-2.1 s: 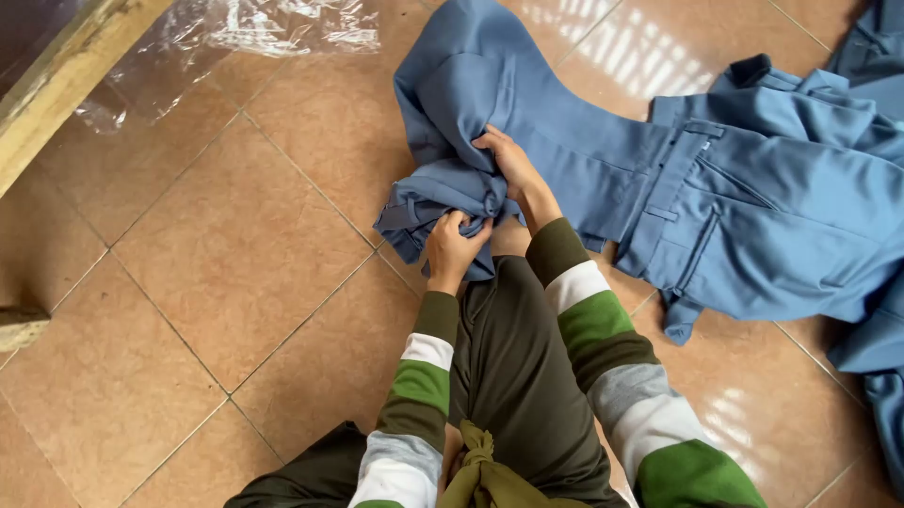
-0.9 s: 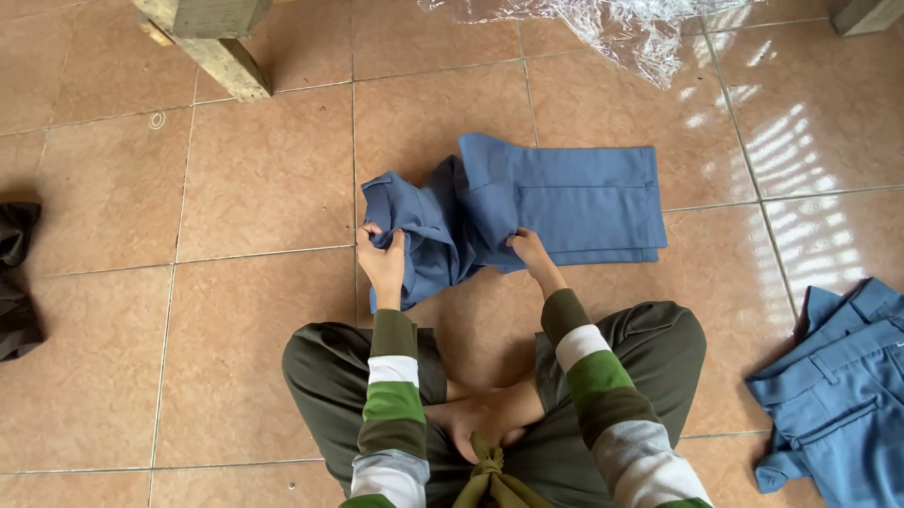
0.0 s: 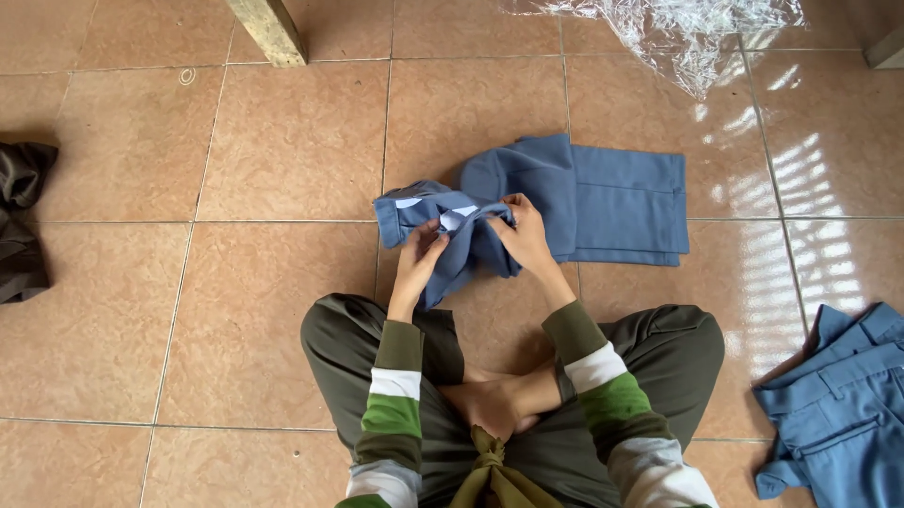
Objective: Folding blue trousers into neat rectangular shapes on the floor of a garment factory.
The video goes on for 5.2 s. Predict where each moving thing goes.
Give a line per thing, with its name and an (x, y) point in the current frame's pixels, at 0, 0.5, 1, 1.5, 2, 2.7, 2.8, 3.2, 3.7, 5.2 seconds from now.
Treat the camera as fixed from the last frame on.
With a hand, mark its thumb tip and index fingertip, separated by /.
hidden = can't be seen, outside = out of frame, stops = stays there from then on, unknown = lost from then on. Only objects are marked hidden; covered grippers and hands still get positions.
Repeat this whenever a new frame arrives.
blue trousers: (516, 186) (505, 192) (513, 211) (522, 208) (531, 209) (513, 186) (501, 187) (495, 216) (500, 216) (494, 204)
left hand: (451, 233)/(439, 219) (355, 227)/(377, 244) (453, 215)/(439, 201) (487, 254)/(476, 239) (468, 254)/(432, 249) (407, 168)/(403, 168) (425, 170)/(427, 171) (474, 205)/(456, 166) (440, 192)/(477, 183) (355, 251)/(346, 228)
right hand: (491, 214)/(488, 219) (495, 212)/(511, 222) (558, 231)/(555, 206) (535, 221)/(543, 219) (553, 198)/(558, 200) (516, 222)/(496, 209) (503, 213)/(486, 198) (475, 185)/(483, 169) (528, 201)/(518, 149) (508, 260)/(509, 250)

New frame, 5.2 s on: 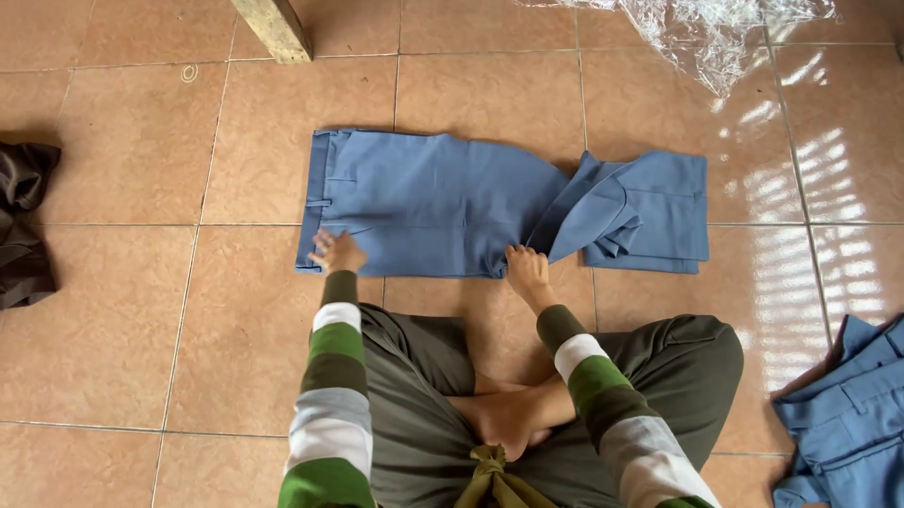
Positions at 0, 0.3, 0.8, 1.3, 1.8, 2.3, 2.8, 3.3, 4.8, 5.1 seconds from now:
blue trousers: (497, 209) (493, 201) (469, 204) (447, 212) (436, 222) (439, 221) (445, 230) (449, 149) (421, 218) (420, 220)
left hand: (354, 257)/(343, 233) (478, 283)/(457, 237) (413, 247)/(402, 230) (384, 249)/(373, 239) (376, 254)/(365, 244) (374, 256)/(364, 244) (368, 258)/(355, 246) (304, 198)/(292, 183) (415, 282)/(406, 234) (472, 277)/(433, 252)
right hand: (512, 267)/(512, 257) (511, 267)/(512, 256) (547, 255)/(545, 250) (539, 258)/(538, 245) (550, 248)/(553, 228) (589, 226)/(575, 203) (641, 278)/(636, 256) (713, 118)/(702, 77) (605, 274)/(598, 233) (605, 265)/(611, 231)

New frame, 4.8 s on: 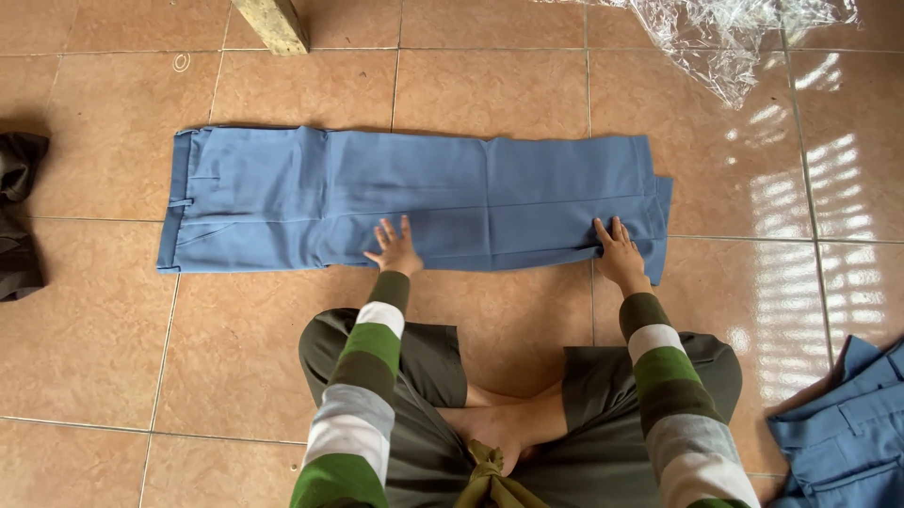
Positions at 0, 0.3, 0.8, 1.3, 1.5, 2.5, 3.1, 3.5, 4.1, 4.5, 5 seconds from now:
blue trousers: (417, 199) (415, 201) (410, 201) (405, 203) (404, 205) (406, 208) (401, 207) (407, 207) (416, 214) (398, 213) (398, 213)
left hand: (410, 264)/(401, 215) (467, 262)/(428, 235) (465, 273)/(424, 233) (444, 267)/(421, 237) (443, 267)/(420, 237) (444, 270)/(417, 241) (438, 265)/(426, 246) (443, 259)/(445, 257) (451, 276)/(447, 266) (443, 265)/(415, 246) (438, 266)/(426, 243)
right hand: (604, 261)/(598, 218) (604, 251)/(612, 216) (594, 243)/(616, 223) (619, 243)/(623, 226) (621, 237)/(624, 227) (636, 232)/(652, 223) (646, 260)/(650, 255) (643, 243)/(648, 245) (657, 245)/(662, 246) (549, 246)/(566, 223) (451, 261)/(452, 233)

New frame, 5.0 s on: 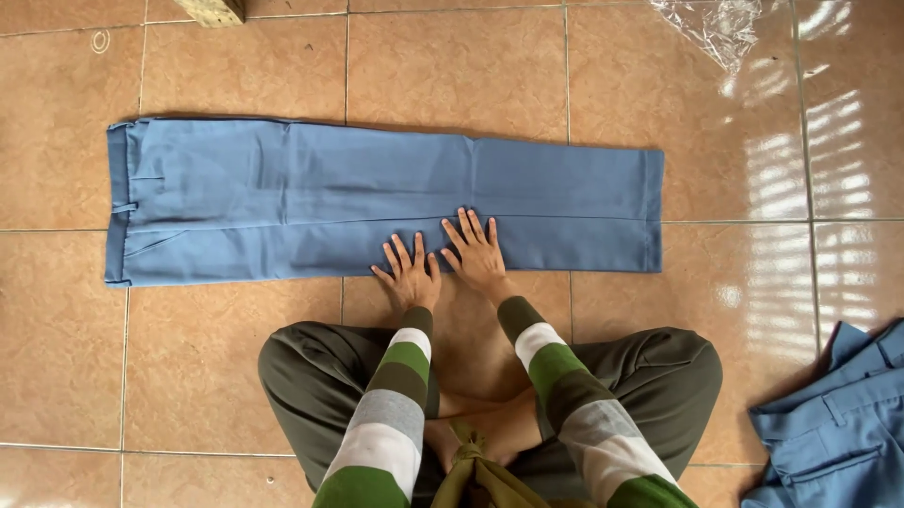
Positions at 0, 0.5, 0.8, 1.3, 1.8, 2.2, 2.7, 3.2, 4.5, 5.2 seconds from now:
blue trousers: (381, 200) (381, 200) (381, 200) (381, 200) (386, 206) (374, 204) (362, 201) (408, 212) (386, 211) (377, 208)
left hand: (431, 255)/(417, 232) (432, 255)/(414, 231) (434, 256)/(416, 232) (433, 259)/(416, 234) (434, 257)/(416, 233) (433, 256)/(414, 232) (430, 255)/(414, 232) (412, 244)/(393, 220) (425, 241)/(403, 220) (415, 227)/(403, 227)
right hand: (444, 250)/(444, 221) (593, 207)/(618, 183) (494, 226)/(502, 196) (541, 174)/(553, 148) (635, 220)/(661, 216) (568, 211)/(588, 193) (544, 217)/(549, 197) (606, 232)/(611, 207) (448, 224)/(451, 201) (407, 215)/(398, 204)

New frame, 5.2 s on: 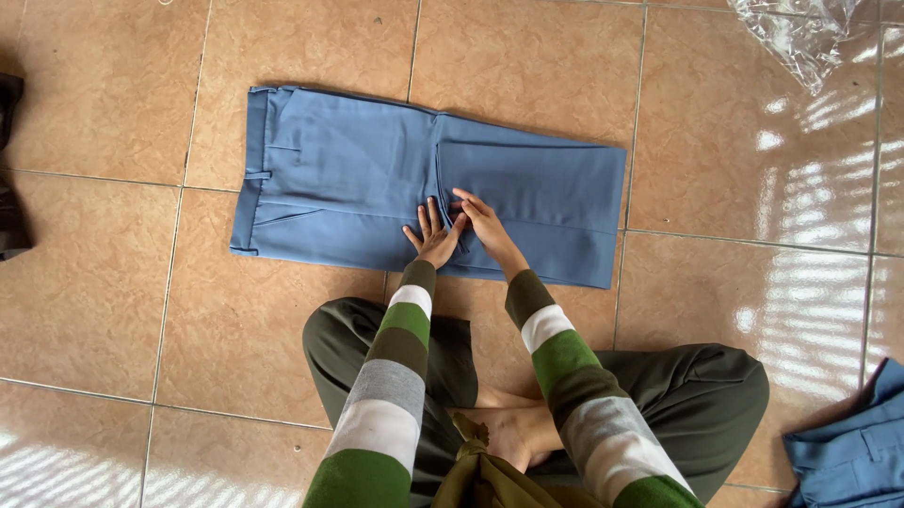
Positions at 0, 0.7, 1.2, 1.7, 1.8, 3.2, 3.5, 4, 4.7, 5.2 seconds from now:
blue trousers: (428, 189) (433, 188) (476, 202) (476, 204) (476, 204) (477, 204) (471, 202) (448, 200) (540, 209) (569, 211)
left hand: (467, 214)/(449, 211) (447, 227)/(436, 207) (499, 246)/(494, 209) (488, 251)/(492, 211) (488, 250)/(493, 211) (511, 250)/(495, 208) (511, 251)/(495, 208) (511, 253)/(495, 209) (484, 227)/(465, 197) (459, 217)/(439, 194)
right hand: (462, 201)/(453, 189) (537, 224)/(549, 199) (585, 233)/(603, 205) (566, 227)/(579, 198) (629, 222)/(646, 197) (650, 224)/(672, 227) (628, 216)/(653, 202) (563, 229)/(578, 203) (671, 236)/(687, 214) (699, 234)/(720, 216)

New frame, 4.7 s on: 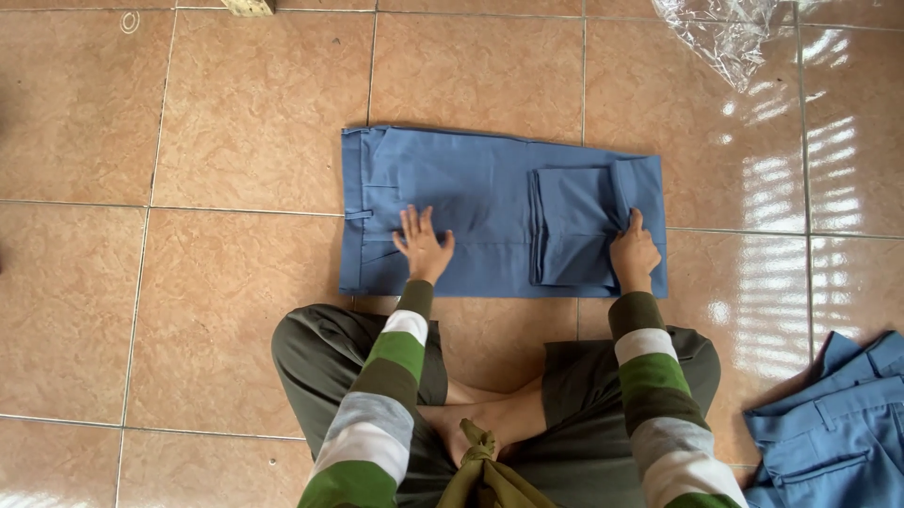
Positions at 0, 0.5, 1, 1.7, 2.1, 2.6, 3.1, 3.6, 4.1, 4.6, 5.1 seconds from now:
blue trousers: (501, 216) (528, 216) (504, 212) (483, 206) (469, 206) (469, 204) (468, 202) (466, 194) (473, 184) (514, 191) (512, 192)
left hand: (449, 234)/(429, 207) (425, 227)/(405, 207) (427, 226)/(406, 205) (421, 203)/(396, 198) (414, 220)/(396, 203) (403, 208)/(386, 206) (387, 200)/(376, 198) (387, 181)/(380, 160) (441, 211)/(407, 183) (488, 241)/(472, 215) (479, 237)/(452, 212)
right hand: (623, 233)/(635, 212) (647, 229)/(664, 211) (545, 211)/(563, 197) (451, 211)/(466, 195) (406, 222)/(413, 205) (418, 242)/(412, 217) (509, 224)/(526, 203) (507, 245)/(526, 198) (498, 241)/(538, 203) (501, 223)/(526, 243) (549, 222)/(564, 196)

